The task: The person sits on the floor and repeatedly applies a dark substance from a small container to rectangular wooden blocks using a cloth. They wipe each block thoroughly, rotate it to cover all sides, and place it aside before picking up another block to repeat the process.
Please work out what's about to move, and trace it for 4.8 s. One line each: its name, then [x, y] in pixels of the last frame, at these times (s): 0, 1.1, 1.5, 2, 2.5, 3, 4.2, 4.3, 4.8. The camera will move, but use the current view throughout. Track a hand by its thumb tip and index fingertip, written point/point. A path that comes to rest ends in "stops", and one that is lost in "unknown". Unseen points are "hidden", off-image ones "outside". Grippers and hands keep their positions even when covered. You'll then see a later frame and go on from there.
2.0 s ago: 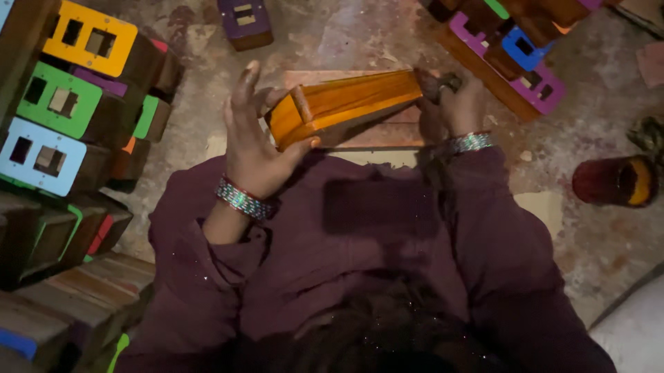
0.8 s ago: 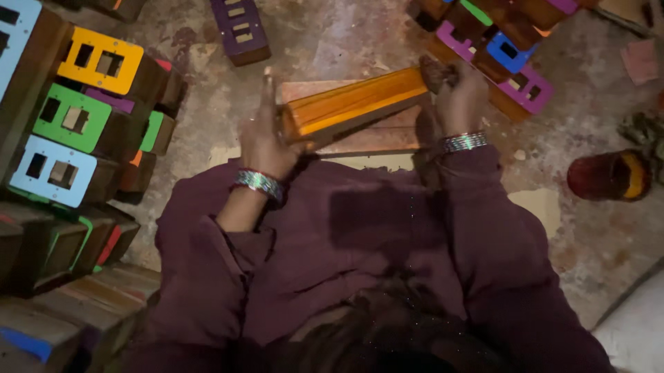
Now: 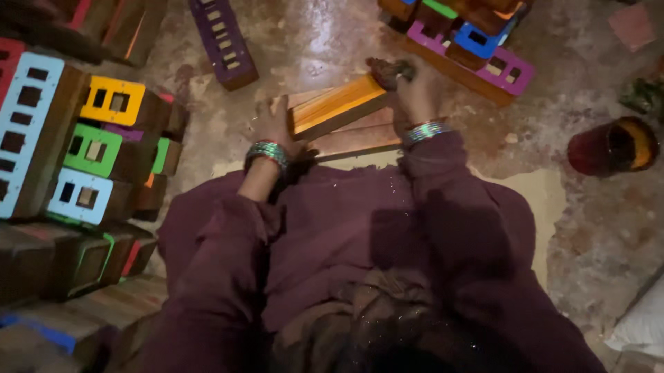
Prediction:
wooden box with pink slotted faceplate: [338, 108] [343, 73] [349, 80] [336, 65] [345, 77] [337, 72] [345, 86] [343, 85] [317, 47]
dark stained polishing cloth: [390, 72] [424, 47] [407, 42] [404, 45] [387, 39] [394, 47] [411, 54] [403, 54] [436, 58]
left hand: [309, 147]/[283, 97] [334, 107]/[315, 67] [333, 114]/[316, 73] [328, 89]/[303, 51] [330, 100]/[313, 59] [323, 91]/[304, 49] [326, 107]/[314, 69] [325, 107]/[311, 69] [308, 62]/outside
right hand: [401, 73]/[404, 56] [421, 64]/[441, 19] [414, 64]/[420, 15] [415, 56]/[419, 21] [399, 66]/[401, 32] [407, 60]/[410, 29] [420, 62]/[431, 31] [415, 66]/[424, 36] [442, 61]/[447, 41]

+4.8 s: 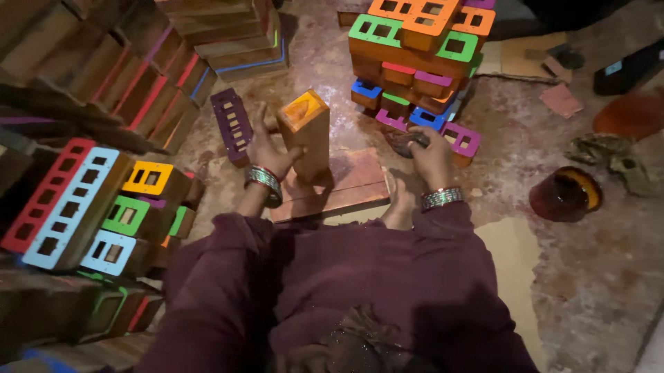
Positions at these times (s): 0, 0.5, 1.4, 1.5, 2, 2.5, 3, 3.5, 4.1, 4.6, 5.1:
wooden box with pink slotted faceplate: [307, 137] [303, 136] [323, 165] [324, 161] [292, 120] [275, 113] stops
wooden box with light blue slotted faceplate: [75, 207] [75, 207] [75, 207] [75, 207] [75, 207] [75, 207] [75, 207] [84, 211] [110, 193] [302, 162] [356, 181]
dark stained polishing cloth: [404, 139] [406, 132] [405, 138] [406, 141] [407, 145] [408, 146] [409, 148] [414, 149] [395, 146] [414, 139] [428, 135]
left hand: [302, 148]/[261, 103] [306, 122]/[288, 68] [326, 170]/[325, 144] [324, 164]/[326, 142] [301, 147]/[309, 134] [266, 154]/[272, 152] [154, 229]/[86, 205] [145, 218]/[96, 207] [158, 207]/[110, 222] [286, 164]/[292, 162] [325, 186]/[316, 178]
right hand: [409, 141]/[410, 126] [411, 133]/[415, 119] [408, 136]/[411, 123] [409, 138]/[411, 125] [410, 145]/[411, 132] [409, 144]/[411, 129] [410, 143]/[412, 131] [414, 146]/[415, 135] [395, 142]/[398, 129] [414, 136]/[419, 124] [431, 135]/[433, 125]

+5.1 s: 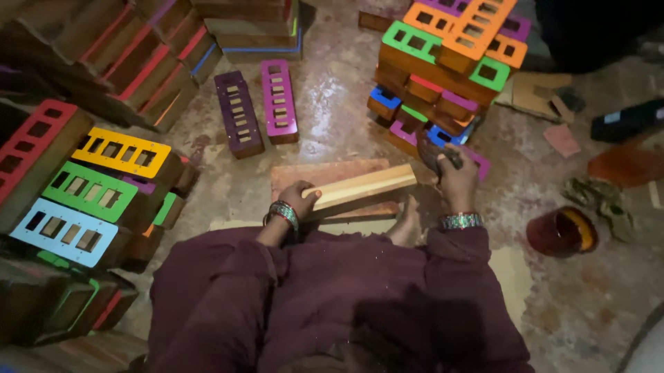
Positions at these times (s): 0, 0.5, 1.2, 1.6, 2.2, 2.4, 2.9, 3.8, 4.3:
wooden box with light blue slotted faceplate: [359, 190] [367, 192] [376, 190] stops
dark stained polishing cloth: [436, 153] [437, 161] [605, 237] [597, 238] [624, 229] [620, 231] [626, 228] [626, 260] [653, 250]
left hand: [323, 189]/[313, 179] [341, 192]/[329, 179] [334, 219]/[322, 198] [332, 219]/[319, 194] [339, 215]/[323, 191] stops
right hand: [439, 154]/[442, 144] [435, 156]/[441, 143] [603, 237]/[601, 227] [589, 245]/[597, 225] [623, 225]/[627, 219] [629, 238]/[617, 231] [640, 250]/[616, 235] [639, 262]/[650, 248] outside

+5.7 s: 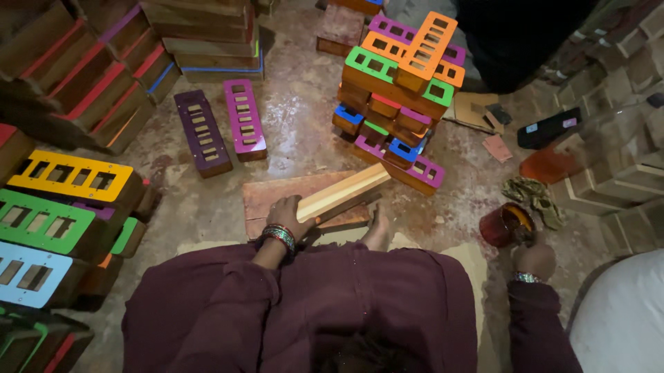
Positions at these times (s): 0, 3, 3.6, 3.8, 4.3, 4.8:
wooden box with light blue slotted faceplate: [342, 195] [352, 205] [347, 205] [347, 204] [347, 204] [356, 201]
dark stained polishing cloth: [523, 237] [392, 191] [371, 193] [316, 236] [340, 210] [420, 176]
left hand: [316, 220]/[300, 198] [301, 167]/[299, 176] [299, 169]/[288, 170] [298, 170]/[286, 171] [307, 173]/[295, 173] [340, 226]/[335, 186]
right hand: [525, 237]/[531, 228] [397, 201]/[389, 180] [380, 205]/[371, 183] [341, 233]/[332, 212] [355, 231]/[347, 205] [422, 181]/[421, 167]

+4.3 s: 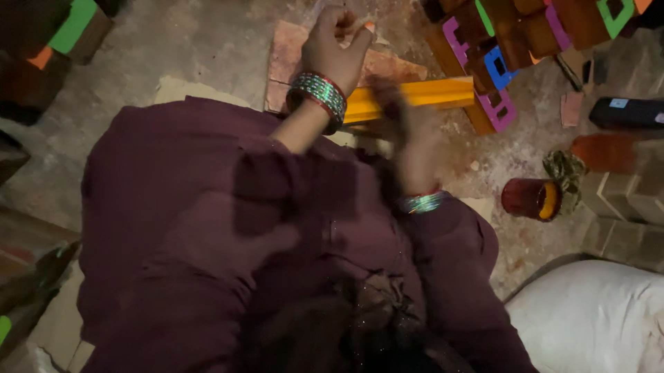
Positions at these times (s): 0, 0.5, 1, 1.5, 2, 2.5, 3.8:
wooden box with light blue slotted faceplate: [399, 99] [411, 100] [359, 73] [323, 67] [367, 15] [375, 47] outside
dark stained polishing cloth: [389, 104] [490, 99] [476, 93] [429, 71] [522, 64] [482, 71] [443, 65]
left hand: [368, 30]/[350, 21] [376, 122]/[395, 68] [307, 87]/[325, 28] [367, 99]/[377, 37] [378, 43]/outside [362, 77]/[349, 13] [274, 12]/outside
right hand: [392, 137]/[403, 102] [487, 106]/[499, 88] [470, 101]/[485, 81] [431, 83]/[445, 62] [514, 87]/[556, 68] [486, 80]/[520, 64] [452, 77]/[474, 54]

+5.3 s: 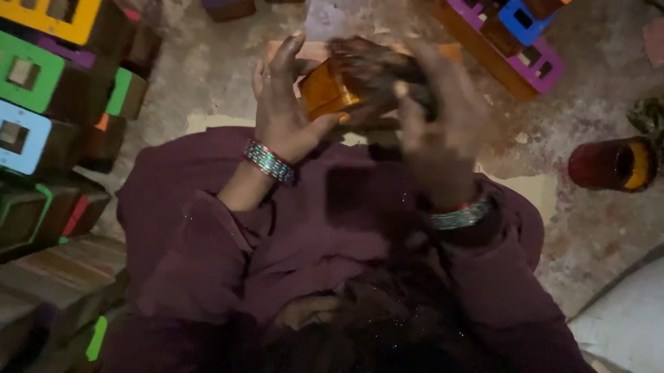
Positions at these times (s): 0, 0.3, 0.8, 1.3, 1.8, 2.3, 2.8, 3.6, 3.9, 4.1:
wooden box with light blue slotted faceplate: [348, 85] [372, 82] [375, 79] [369, 88] [373, 82] [371, 74] [344, 69] [343, 23] [361, 7] [355, 14]
dark stained polishing cloth: [382, 73] [468, 67] [441, 77] [364, 70] [463, 57] [383, 82] [422, 42] [472, 32] [430, 11] [493, 10]
left hand: [339, 116]/[296, 39] [347, 121]/[294, 37] [342, 116]/[295, 34] [358, 121]/[307, 32] [335, 122]/[304, 30] [303, 115]/[289, 39] [288, 114]/[268, 30] [376, 34]/outside [342, 49]/outside [331, 55]/outside
right hand: [419, 86]/[414, 53] [484, 70]/[482, 46] [454, 92]/[456, 71] [413, 89]/[405, 56] [479, 74]/[474, 43] [397, 100]/[402, 73] [441, 58]/[442, 31] [483, 50]/[498, 19] [445, 63]/[462, 6] [483, 50]/outside

